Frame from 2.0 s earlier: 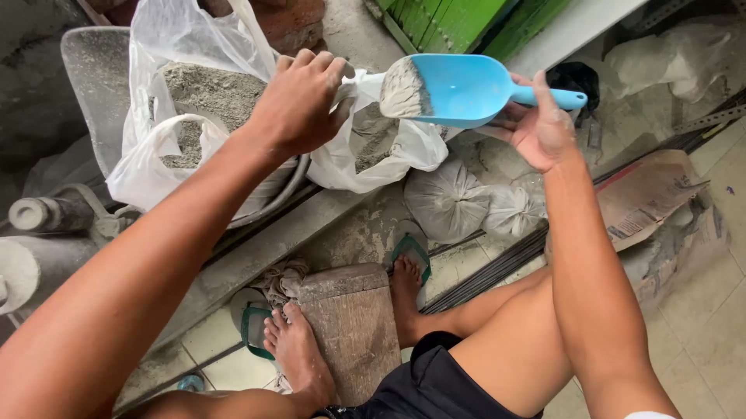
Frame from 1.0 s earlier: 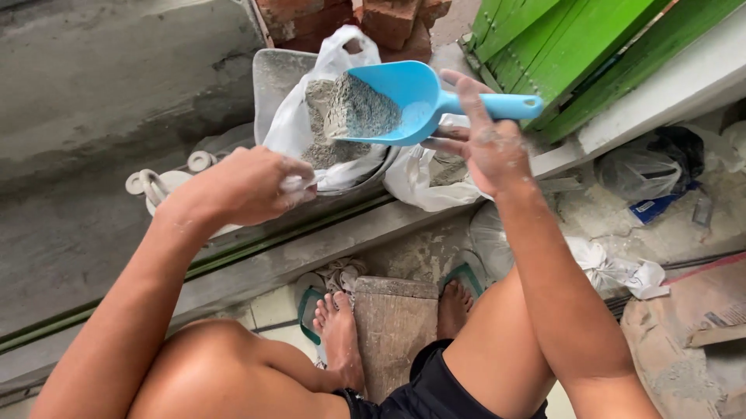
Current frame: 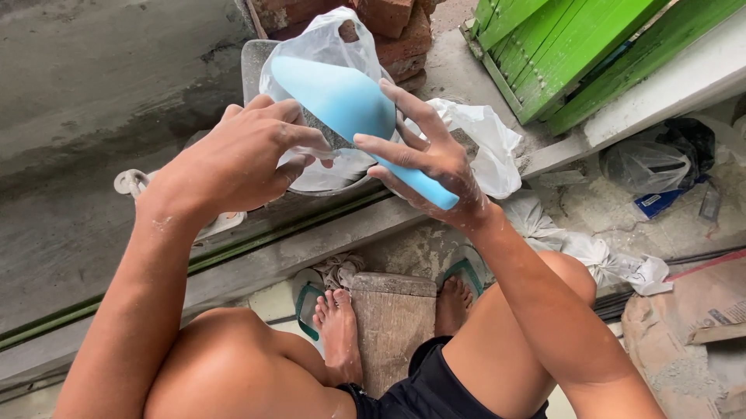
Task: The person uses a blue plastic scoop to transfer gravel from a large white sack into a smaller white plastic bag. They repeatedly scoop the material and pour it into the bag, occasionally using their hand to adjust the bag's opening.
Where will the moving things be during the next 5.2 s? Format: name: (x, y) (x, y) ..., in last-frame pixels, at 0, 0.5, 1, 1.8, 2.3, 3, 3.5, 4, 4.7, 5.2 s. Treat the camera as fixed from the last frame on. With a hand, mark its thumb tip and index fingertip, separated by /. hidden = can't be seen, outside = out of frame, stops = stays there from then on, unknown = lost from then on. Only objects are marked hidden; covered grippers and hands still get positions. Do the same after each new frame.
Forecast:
blue plastic scoop: (353, 111) (485, 69) (511, 150) (464, 131) (460, 140) (456, 128) (469, 137) (493, 135) (535, 88) (412, 104)
small white plastic bag: (478, 149) (478, 149) (478, 149) (410, 97) (421, 116) (419, 134) (421, 140) (423, 138) (456, 190) (456, 190)
left hand: (307, 162)/(332, 164) (386, 138)/(371, 83) (483, 128)/(451, 77) (434, 102)/(437, 111) (433, 113)/(435, 117) (455, 126)/(438, 115) (448, 120)/(445, 114) (442, 99)/(442, 83) (384, 147)/(359, 113) (330, 211)/(323, 199)
right hand: (376, 166)/(361, 145) (549, 89)/(559, 48) (514, 164)/(511, 138) (456, 147)/(448, 137) (447, 145)/(444, 140) (434, 134)/(434, 138) (455, 129)/(449, 135) (539, 127)/(519, 128) (637, 88)/(585, 83) (466, 95)/(450, 76)

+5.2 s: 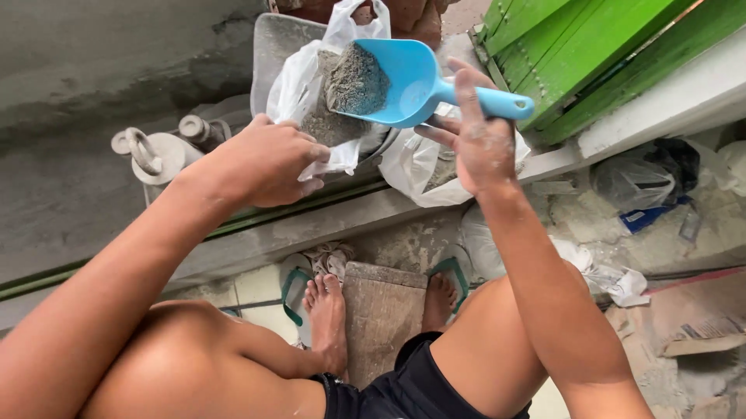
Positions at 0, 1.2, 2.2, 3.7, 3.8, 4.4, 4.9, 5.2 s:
blue plastic scoop: (410, 85) (372, 66) (569, 106) (467, 125) (470, 125) (450, 140) (449, 143) (456, 131)
small white plastic bag: (434, 166) (434, 166) (434, 166) (406, 67) (410, 66) (425, 83) (430, 100) (428, 101)
large white plastic sack of gravel: (326, 105) (330, 94) (318, 77) stops
left hand: (321, 185)/(315, 174) (330, 132)/(303, 130) (471, 132)/(443, 89) (430, 91)/(423, 95) (431, 91)/(423, 94) (433, 98)/(422, 103) (438, 112)/(425, 109) (439, 102)/(441, 97)
right hand: (462, 79)/(449, 63) (383, 121)/(372, 94) (638, 125)/(629, 101) (461, 138)/(455, 127) (470, 141)/(457, 127) (441, 153)/(437, 143) (437, 140)/(435, 140) (438, 128)/(438, 131)

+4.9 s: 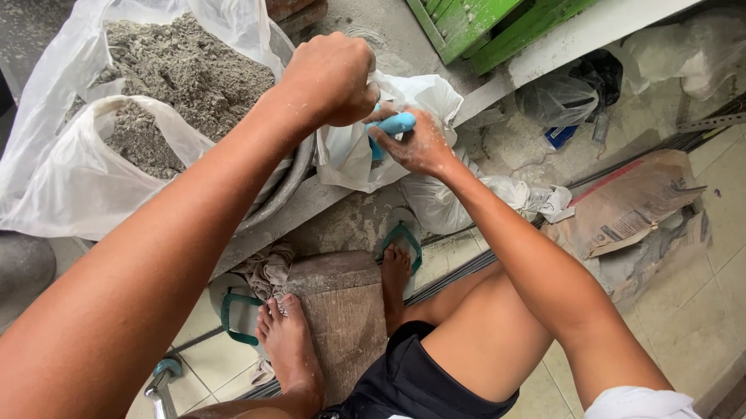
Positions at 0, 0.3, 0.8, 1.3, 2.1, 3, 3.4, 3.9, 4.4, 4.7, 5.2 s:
blue plastic scoop: (386, 127) (394, 113) (395, 128) (412, 112) (505, 59) (235, 177) (368, 116) (488, 127) (405, 128) (389, 106) (393, 128)
small white plastic bag: (373, 140) (370, 139) (370, 120) (377, 153) (496, 297) (496, 297) (496, 297) (496, 297) (368, 140) (358, 135) (362, 118)
large white plastic sack of gravel: (157, 111) (157, 111) (157, 111) (157, 111) (157, 111) (194, 139) (182, 105) stops
left hand: (366, 91)/(347, 89) (365, 80)/(364, 67) (359, 76)/(355, 73) (359, 55)/(361, 52) (266, 165)/(211, 138) (213, 273)/(160, 259) (294, 245)/(235, 191) (425, 83)/(388, 20) (340, 75)/(347, 88) (349, 72)/(333, 81) (360, 68)/(346, 83)
right hand: (371, 128)/(366, 124) (370, 114)/(370, 115) (369, 124)/(361, 126) (464, 109)/(445, 107) (663, 93)/(576, 73) (334, 254)/(297, 253) (479, 188)/(466, 74) (527, 139)/(534, 91) (412, 161)/(397, 150) (383, 135)/(371, 120) (374, 132)/(366, 127)

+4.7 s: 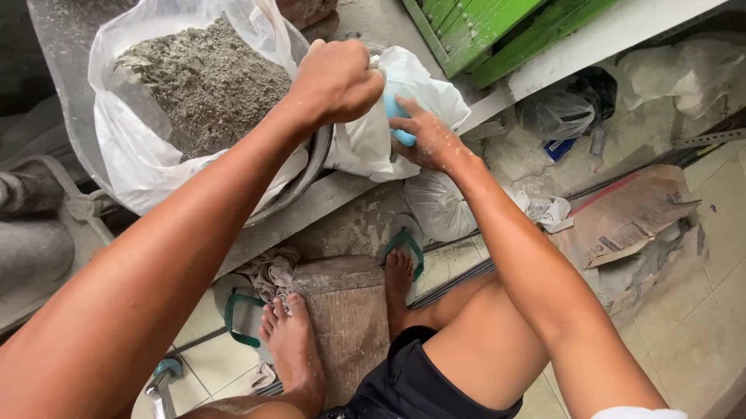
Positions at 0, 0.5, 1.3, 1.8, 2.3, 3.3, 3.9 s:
blue plastic scoop: (397, 114) (402, 134) (393, 133) (466, 87) (473, 60) (312, 147) (312, 104)
small white plastic bag: (382, 126) (380, 115) (377, 119) (415, 154) (429, 233) stops
large white plastic sack of gravel: (198, 99) (198, 99) (198, 99) (198, 99) (198, 99) (198, 99) (226, 108)
left hand: (363, 80)/(349, 88) (374, 76)/(360, 90) (382, 75)/(386, 55) (376, 74)/(387, 46) (288, 200)/(250, 149) (196, 137)/(75, 80) (147, 97)/(142, 94)
right hand: (391, 142)/(380, 127) (383, 138)/(376, 133) (410, 121)/(398, 124) (543, 108)/(522, 104) (637, 105)/(565, 81) (365, 153)/(348, 137) (395, 80)/(370, 100)

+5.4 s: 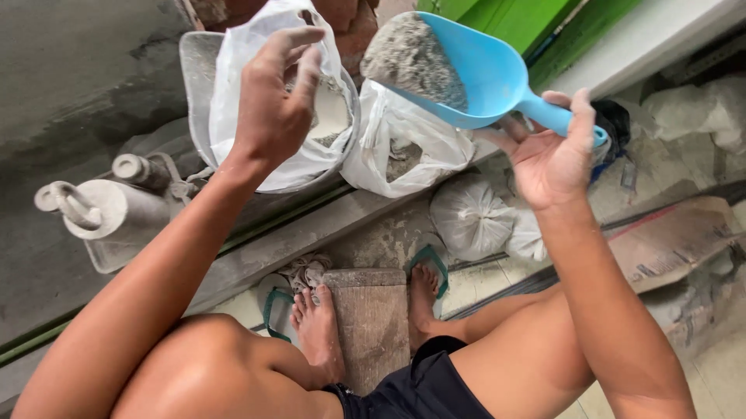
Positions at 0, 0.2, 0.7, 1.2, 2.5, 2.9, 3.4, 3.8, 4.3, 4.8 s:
blue plastic scoop: (472, 76) (513, 106) (424, 128) (408, 136) (459, 110) (465, 110) (428, 48) (341, 78) (336, 101) (326, 101)
small white plastic bag: (408, 145) (408, 145) (402, 129) (399, 133) (415, 107) (425, 120) (418, 143) stops
left hand: (317, 52)/(325, 33) (386, 105)/(372, 71) (380, 146)/(377, 141) (389, 143)/(388, 111) (382, 78)/(388, 52) (388, 121)/(386, 93) (292, 155)/(289, 147) (291, 151)/(253, 178) (260, 133)/(194, 66) (237, 120)/(236, 141)
right hand: (585, 95)/(547, 103) (617, 119)/(578, 125) (436, 122)/(431, 128) (401, 131)/(399, 110) (467, 78)/(471, 102) (475, 74)/(474, 58) (488, 60)/(481, 16) (382, 99)/(370, 59) (374, 114)/(355, 81) (342, 96)/(331, 86)

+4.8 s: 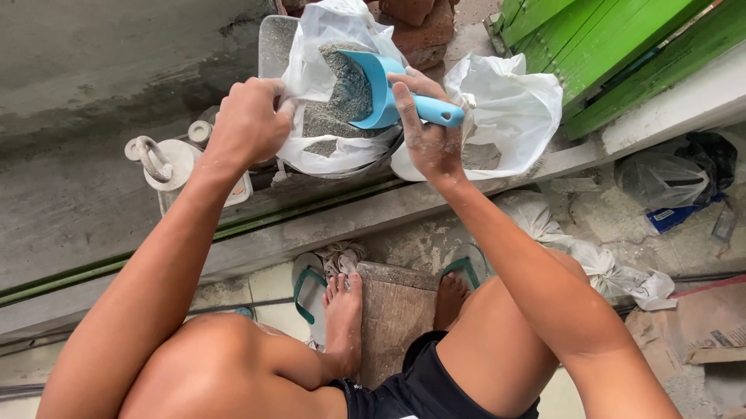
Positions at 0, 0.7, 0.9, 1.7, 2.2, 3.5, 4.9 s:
blue plastic scoop: (382, 93) (407, 70) (424, 54) (621, 118) (490, 118) (369, 96) (452, 55)
small white plastic bag: (492, 122) (492, 122) (492, 122) (492, 122) (479, 121) (479, 110) (479, 110)
left hand: (297, 102)/(293, 121) (268, 41)/(268, 36) (283, 11)/outside (492, 140)/(473, 80) (420, 106)/(432, 108) (314, 168)/(311, 166) (306, 10)/outside
right hand: (399, 90)/(390, 79) (470, 61)/(446, 53) (504, 56)/(475, 43) (725, 132)/(678, 122) (491, 147)/(486, 119) (389, 88)/(382, 83) (540, 56)/(504, 51)

